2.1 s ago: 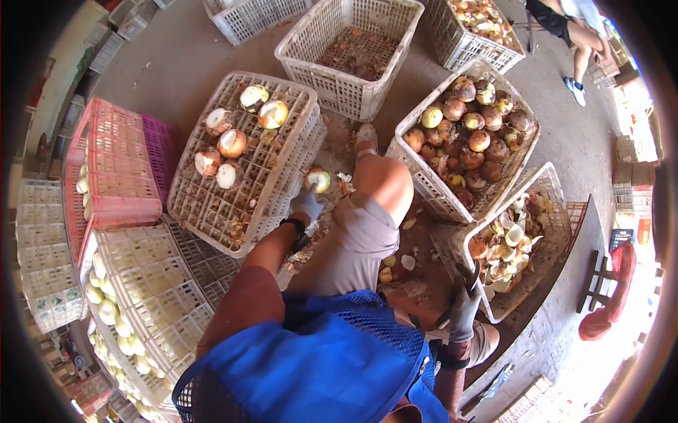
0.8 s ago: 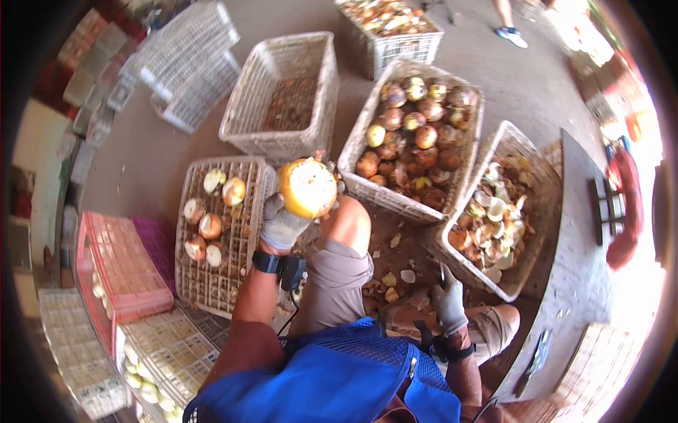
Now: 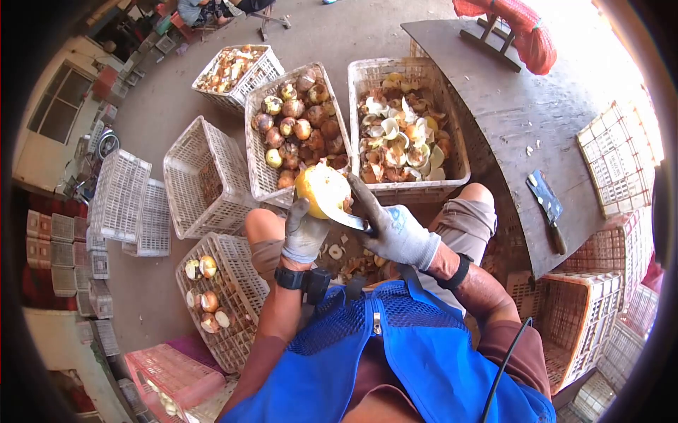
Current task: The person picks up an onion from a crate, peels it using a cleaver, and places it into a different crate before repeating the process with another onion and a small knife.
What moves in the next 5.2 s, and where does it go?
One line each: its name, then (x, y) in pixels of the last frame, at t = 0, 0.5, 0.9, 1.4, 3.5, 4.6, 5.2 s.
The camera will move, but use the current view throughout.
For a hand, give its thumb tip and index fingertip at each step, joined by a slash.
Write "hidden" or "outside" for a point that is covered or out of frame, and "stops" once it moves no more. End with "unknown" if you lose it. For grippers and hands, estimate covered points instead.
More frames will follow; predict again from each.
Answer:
yellow onion: (322, 191) (328, 203) (329, 206) (336, 211) (319, 211) stops
small knife: (345, 218) (339, 218) (340, 219) (356, 216) hidden (440, 200) (351, 186)
left hand: (303, 201)/(318, 173) (318, 222)/(319, 177) (319, 225)/(320, 182) (334, 231)/(328, 186) (296, 214)/(323, 191) (304, 216)/(336, 194) (304, 216)/(316, 196)
right hand: (362, 236)/(358, 173) (358, 239)/(355, 176) (360, 241)/(355, 180) (371, 236)/(366, 180) (409, 168)/(409, 172) (426, 193)/(425, 197) (341, 207)/(340, 202)

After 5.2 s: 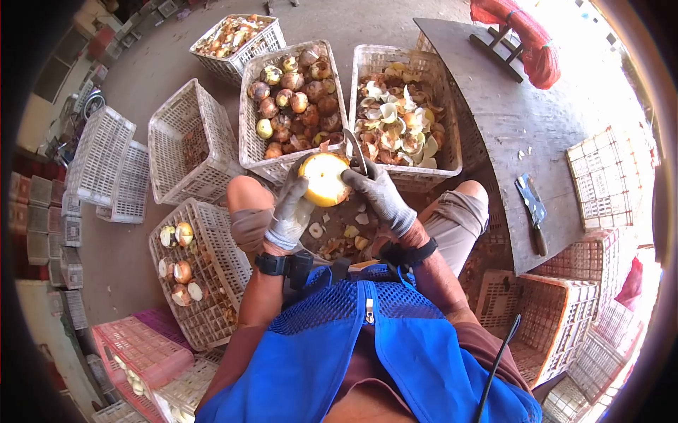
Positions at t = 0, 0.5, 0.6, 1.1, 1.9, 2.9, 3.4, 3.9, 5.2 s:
yellow onion: (324, 179) (308, 177) (309, 179) (307, 173) (312, 174) (321, 171) (334, 179) (336, 184) (331, 198)
small knife: (357, 154) (337, 197) (337, 203) (336, 187) (333, 197) (349, 187) (373, 171) (376, 198) (385, 208)
left hand: (306, 177)/(319, 161) (289, 173)/(306, 165) (291, 175)/(307, 166) (297, 173)/(296, 158) (298, 172)/(309, 163) (314, 172)/(304, 156) (329, 174)/(330, 148) (334, 183)/(337, 162) (327, 191)/(337, 174)
right hand: (346, 174)/(343, 170) (354, 213)/(343, 176) (353, 218)/(340, 181) (336, 208)/(339, 164) (342, 215)/(343, 172) (344, 199)/(349, 166) (367, 188)/(370, 154) (371, 212)/(369, 177) (388, 228)/(369, 210)

